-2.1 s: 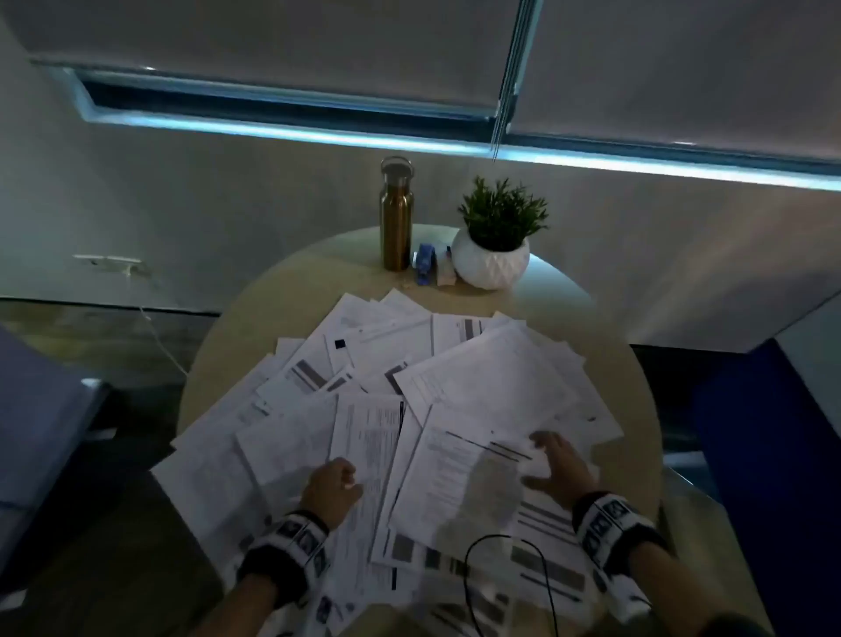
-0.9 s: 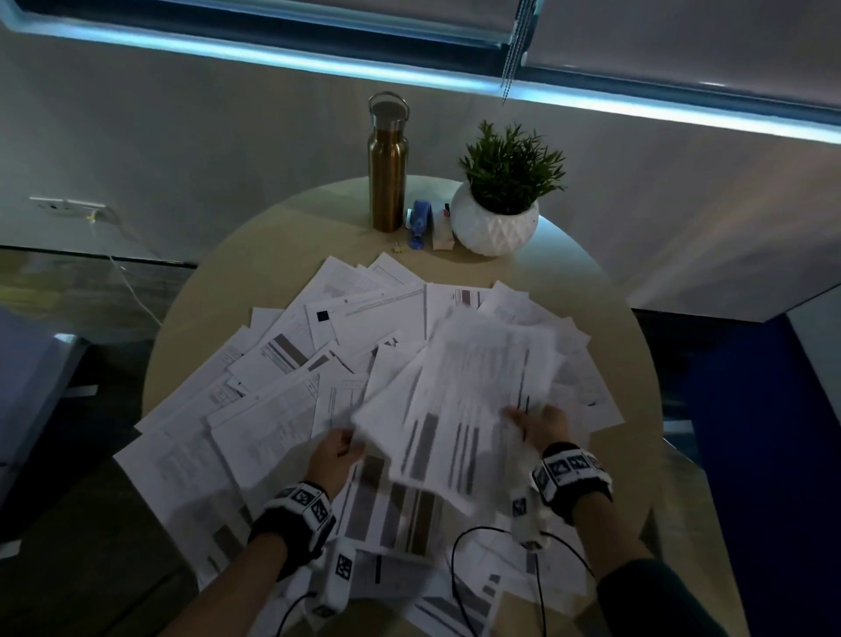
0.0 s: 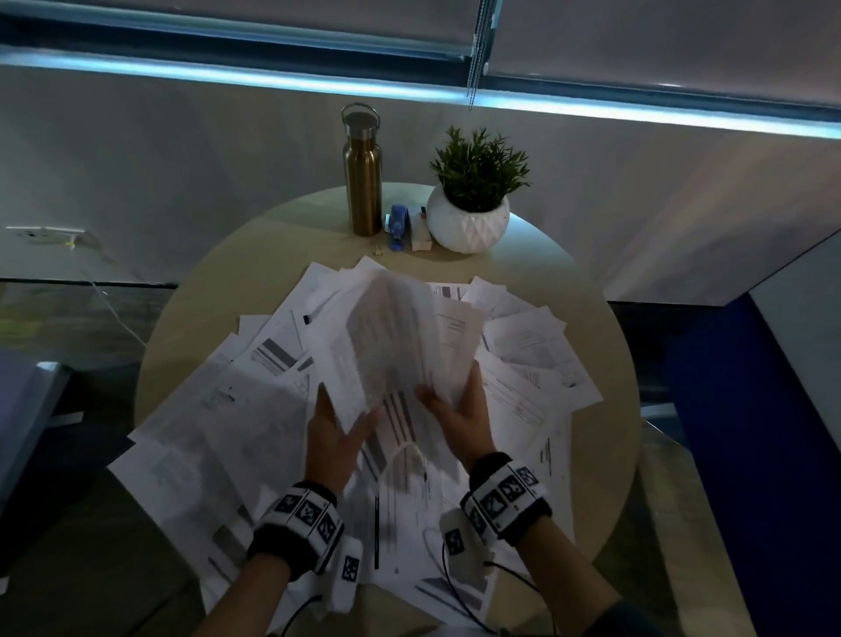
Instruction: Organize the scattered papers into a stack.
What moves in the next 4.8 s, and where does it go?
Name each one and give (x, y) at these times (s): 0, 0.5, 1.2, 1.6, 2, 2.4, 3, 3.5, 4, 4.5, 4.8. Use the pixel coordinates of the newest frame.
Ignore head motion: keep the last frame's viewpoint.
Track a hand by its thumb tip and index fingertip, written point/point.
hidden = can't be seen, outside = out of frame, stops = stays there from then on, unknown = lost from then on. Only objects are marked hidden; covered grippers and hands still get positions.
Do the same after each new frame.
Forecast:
stack of printed papers: (392, 361) (272, 430) (169, 455) (131, 494) (163, 466) (142, 429) (298, 392) (272, 446) (269, 447) (272, 450) (278, 439)
sheet with blank table form: (519, 407) (475, 417) (493, 336) (377, 482) (372, 489) (378, 462) (319, 378) (271, 441) (268, 441) (271, 445) (279, 435)
sheet with thick gray bars: hidden hidden (463, 504) (463, 504) (463, 504) (463, 504) (463, 504) (489, 456) (504, 441) (447, 414) (477, 366)
left hand: (372, 409)/(351, 376) (251, 469)/(231, 453) (201, 497)/(187, 500) (155, 545)/(146, 546) (157, 513)/(144, 503) (98, 482)/(68, 473) (288, 397)/(280, 378) (228, 470)/(205, 448) (235, 476)/(204, 459) (237, 479)/(209, 462) (242, 460)/(212, 448)
right hand: (425, 386)/(444, 359) (500, 427)/(530, 378) (569, 271)/(581, 259) (389, 404)/(395, 380) (392, 412)/(391, 392) (402, 378)/(399, 364) (354, 289)/(363, 272) (510, 431)/(577, 395) (545, 424)/(555, 426) (475, 423)/(520, 386) (522, 381)/(536, 377)

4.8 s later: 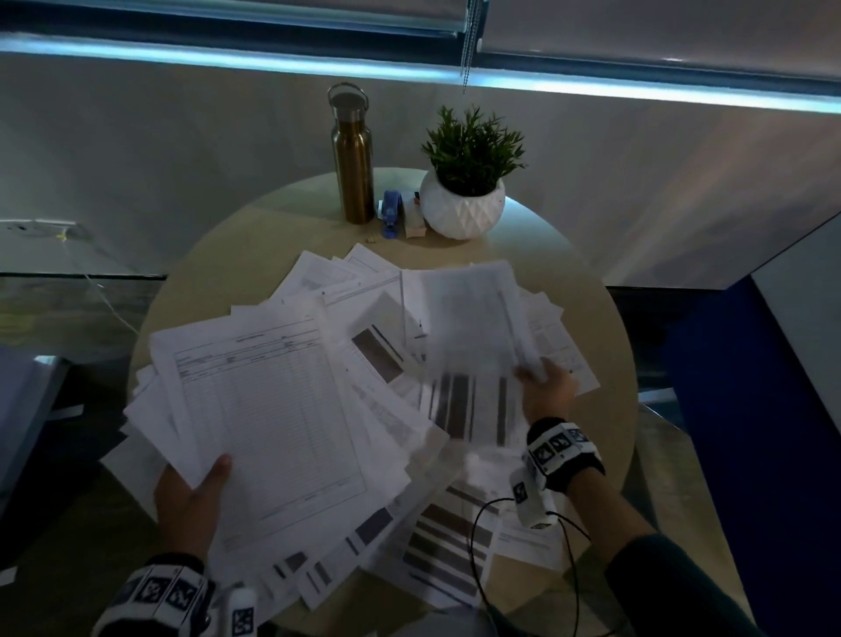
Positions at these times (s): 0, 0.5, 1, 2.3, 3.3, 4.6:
stack of printed papers: (269, 431) (380, 385) (274, 407) (175, 466) (367, 443) (330, 364)
sheet with thick gray bars: (470, 355) (384, 378) (255, 403) hidden hidden hidden
sheet with dark gray block: hidden hidden hidden (368, 426) (408, 435) (344, 356)
left hand: (232, 452)/(203, 440) (307, 379)/(303, 368) (248, 442)/(229, 418) (153, 509)/(134, 505) (256, 424)/(271, 425) (291, 397)/(261, 367)
right hand: (517, 369)/(532, 365) (436, 374)/(442, 364) (410, 370)/(408, 371) (420, 411)/(436, 396) (450, 443)/(469, 434) (395, 385)/(402, 372)

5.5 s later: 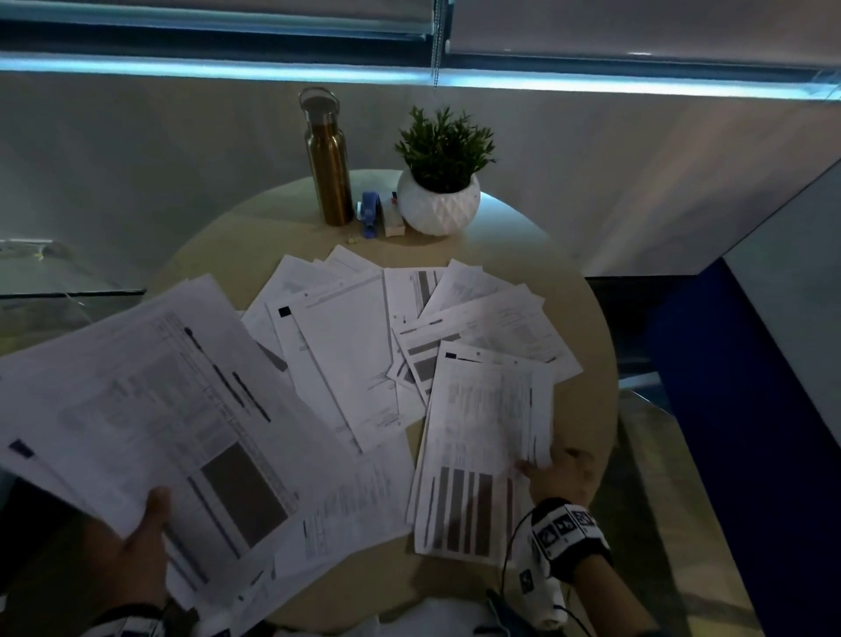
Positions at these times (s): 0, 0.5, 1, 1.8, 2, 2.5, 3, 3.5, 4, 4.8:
stack of printed papers: (177, 440) (205, 429) (357, 394) (348, 375) (280, 392) (203, 426) (220, 417) (199, 446) (202, 446) (265, 375)
sheet with dark gray block: (177, 433) (212, 416) (364, 387) hidden hidden hidden hidden hidden hidden hidden
sheets with narrow gray stripes: (484, 453) (529, 486) (563, 377) (349, 374) (281, 389) (197, 422) (221, 412) (200, 441) (203, 440) (260, 368)
sheets with table and wide bar: (486, 335) (486, 335) (486, 335) (486, 335) (488, 346) (464, 320) (475, 330) (474, 317) (444, 319) (402, 260)
left hand: (167, 485)/(129, 478) (192, 469)/(151, 466) (321, 411)/(293, 387) (313, 408)/(294, 380) (264, 436)/(232, 412) (203, 470)/(164, 470) (221, 460)/(176, 456) (205, 482)/(170, 478) (210, 491)/(171, 477) (250, 408)/(220, 395)
right hand: (523, 461)/(545, 454) (561, 507)/(571, 507) (590, 407)/(589, 409) (457, 413)/(464, 390) (463, 435)/(468, 395) (480, 416)/(469, 413) (499, 351)/(540, 372) (520, 362)/(524, 345) (494, 327)/(508, 322) (469, 289)/(474, 298)

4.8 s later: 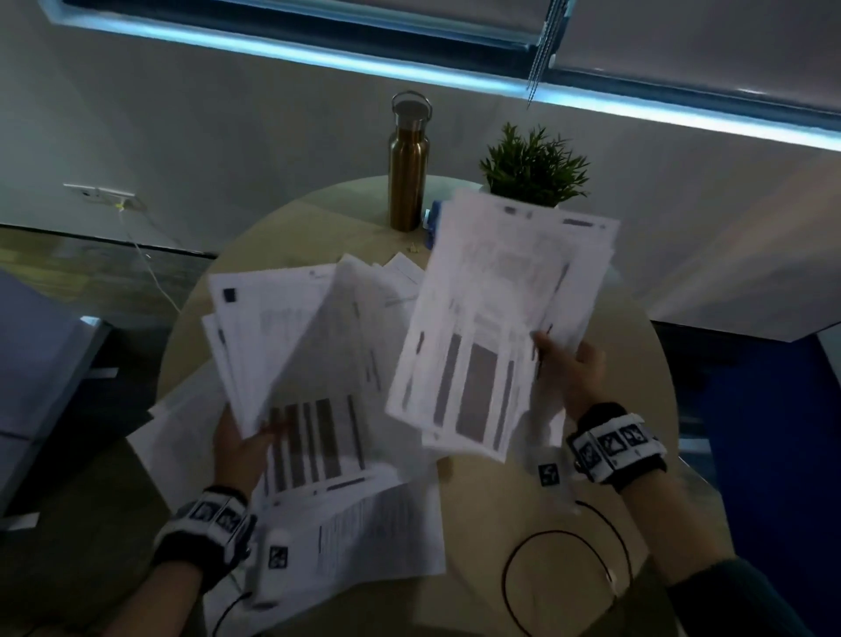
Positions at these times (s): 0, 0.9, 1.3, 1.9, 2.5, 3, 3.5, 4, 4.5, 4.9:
stack of printed papers: (309, 381) (352, 346) (164, 435) (133, 456) (102, 467) (113, 475) (118, 469) (161, 447) (342, 380) (408, 333)
sheets with table and wide bar: (499, 326) (346, 367) (160, 437) (130, 456) (98, 466) (110, 474) (115, 469) (156, 447) hidden hidden
mostly blank letter sheet: hidden hidden (416, 375) (375, 370) (348, 382) (378, 383) (346, 410) (375, 353) (387, 372) (436, 323)
left hand: (290, 413)/(263, 391) (330, 368)/(310, 339) (157, 466)/(141, 450) (132, 503)/(115, 497) (123, 519)/(113, 497) (118, 525)/(105, 517) (125, 519)/(104, 514) (147, 492)/(127, 483) (299, 366)/(307, 362) (354, 369)/(330, 332)
right hand: (536, 333)/(539, 343) (438, 361)/(438, 356) (441, 391)/(495, 372) (416, 367)/(440, 365) (405, 372)/(411, 369) (438, 371)/(446, 355) (398, 372)/(402, 367) (428, 347)/(431, 349) (443, 370)/(451, 379) (467, 376)/(480, 356)

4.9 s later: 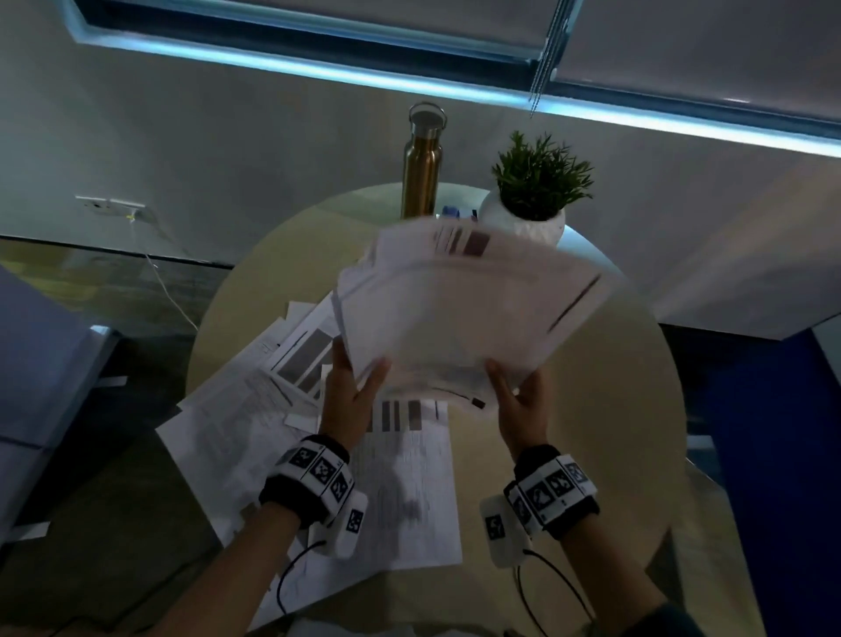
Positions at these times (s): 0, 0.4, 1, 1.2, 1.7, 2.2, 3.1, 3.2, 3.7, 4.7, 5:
stack of printed papers: (460, 309) (458, 326) (560, 371) (566, 364) stops
paper bunch with striped top sheet: hidden hidden (395, 463) (391, 432) (401, 363) (417, 338) (478, 305) (478, 280) (426, 294) (319, 418) (348, 437)
mostly blank letter sheet: (460, 315) (457, 333) hidden hidden hidden hidden hidden hidden hidden hidden hidden
left hand: (384, 359)/(363, 324) (378, 366)/(364, 339) (346, 473)/(333, 465) (342, 445)/(331, 448) (342, 346)/(297, 313) (366, 357)/(361, 347) (411, 316)/(392, 288) (409, 313)/(399, 287) (386, 310)/(356, 277) (252, 457)/(209, 462) (301, 432)/(263, 439)
right hand: (491, 364)/(502, 346) (503, 360)/(526, 337) (550, 395)/(575, 383) (458, 421)/(481, 409) (446, 362)/(458, 371) (435, 351)/(468, 352) (512, 321)/(517, 318) (511, 306)/(514, 297) (467, 310)/(482, 293) (350, 372)/(361, 372) (357, 403)/(382, 370)

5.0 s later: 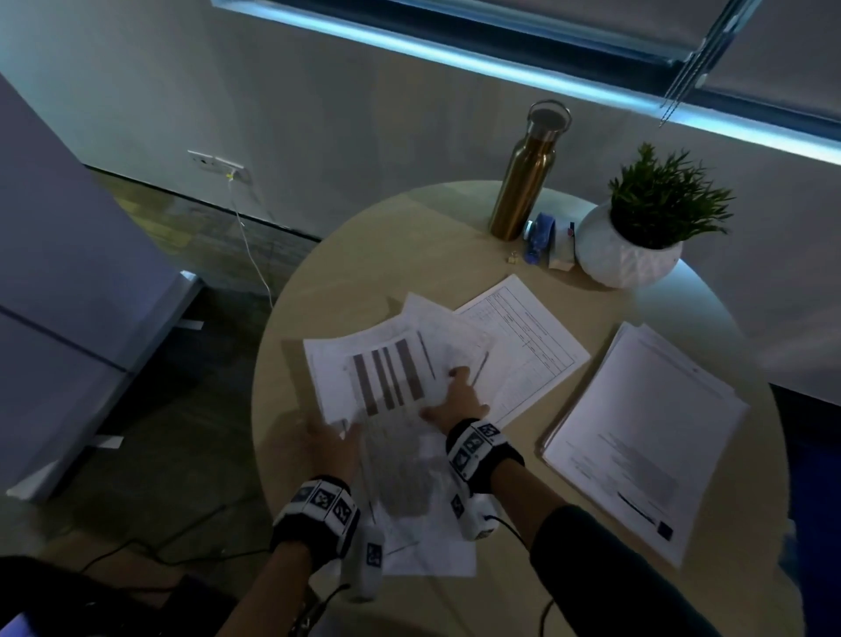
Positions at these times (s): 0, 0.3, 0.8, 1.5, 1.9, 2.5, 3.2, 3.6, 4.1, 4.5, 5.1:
stack of printed papers: (648, 433) (648, 433) (648, 433) (648, 433) (648, 433) (648, 433) (648, 433) (648, 433) (654, 433) (644, 425) (643, 381)
paper bunch with striped top sheet: (401, 440) (451, 417) (459, 444) (457, 476) (462, 451) (464, 359) (540, 294) (519, 321) (470, 422) stops
left hand: (356, 424)/(319, 422) (360, 416)/(347, 415) (371, 436)/(372, 410) (410, 423)/(390, 429) (402, 421)/(385, 404) (387, 459)/(353, 405) (451, 306)/(438, 287) (449, 344)/(441, 320) (430, 416)/(401, 380) (427, 416)/(399, 378) (420, 407)/(401, 372)
right hand: (416, 409)/(446, 379) (491, 401)/(502, 406) (504, 439)/(514, 441) (508, 435)/(515, 434) (509, 430)/(520, 430) (522, 360)/(534, 363) (578, 348)/(586, 337) (541, 369)/(560, 353) (604, 438)/(646, 448) (660, 503)/(665, 475) (656, 434)/(657, 436)

